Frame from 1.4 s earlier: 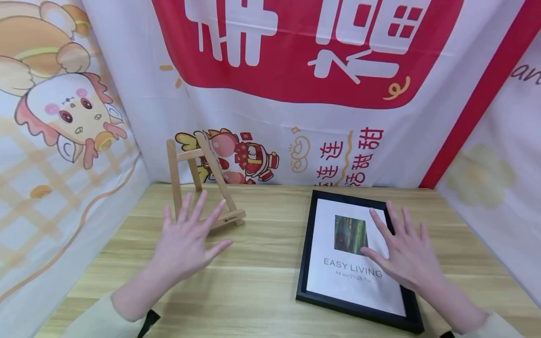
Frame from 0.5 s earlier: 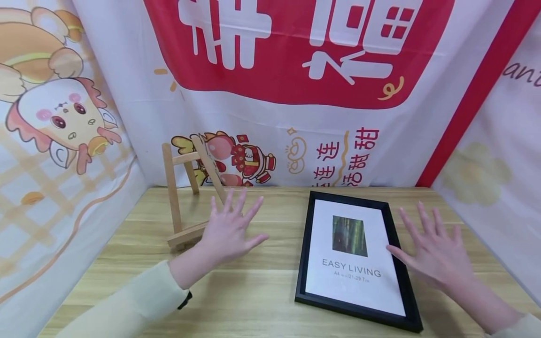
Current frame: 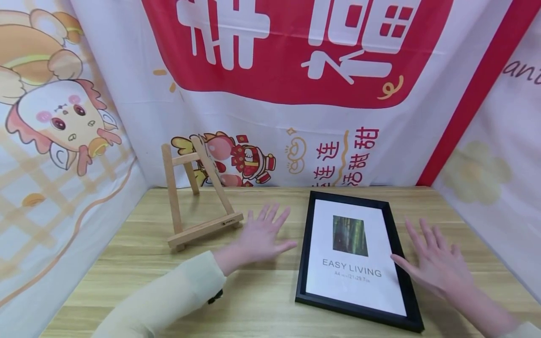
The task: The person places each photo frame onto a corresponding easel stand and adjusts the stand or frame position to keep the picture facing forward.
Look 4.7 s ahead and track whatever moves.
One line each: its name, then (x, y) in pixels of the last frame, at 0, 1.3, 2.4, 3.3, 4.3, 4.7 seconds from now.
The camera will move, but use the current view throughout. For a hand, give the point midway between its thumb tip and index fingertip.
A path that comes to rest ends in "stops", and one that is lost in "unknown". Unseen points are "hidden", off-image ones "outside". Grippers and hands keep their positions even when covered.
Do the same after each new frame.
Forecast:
black photo frame with EASY LIVING print: (353, 253) (353, 254) (350, 241) (302, 211) (233, 187) (208, 177)
left hand: (289, 225) (304, 236) (299, 228) (248, 215) (177, 208) (153, 200)
right hand: (393, 237) (391, 253) (391, 242) (344, 211) (283, 184) (260, 171)

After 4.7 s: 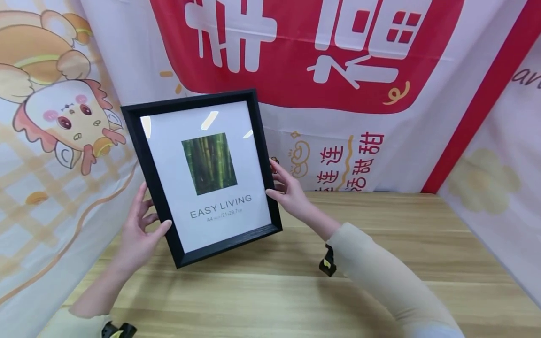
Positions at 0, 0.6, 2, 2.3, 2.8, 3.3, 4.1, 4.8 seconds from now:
black photo frame with EASY LIVING print: (211, 179) (192, 162) (185, 166) (186, 166) (186, 167) (186, 167) (191, 166) (217, 168)
small wooden easel stand: (207, 231) (207, 231) (207, 231) (207, 231) (207, 231) (207, 231) (211, 232) (234, 233)
left hand: (156, 202) (140, 186) (136, 185) (136, 184) (144, 205) (154, 227) (161, 227) (185, 226)
right hand: (264, 174) (246, 159) (235, 162) (234, 161) (243, 175) (243, 199) (245, 201) (267, 205)

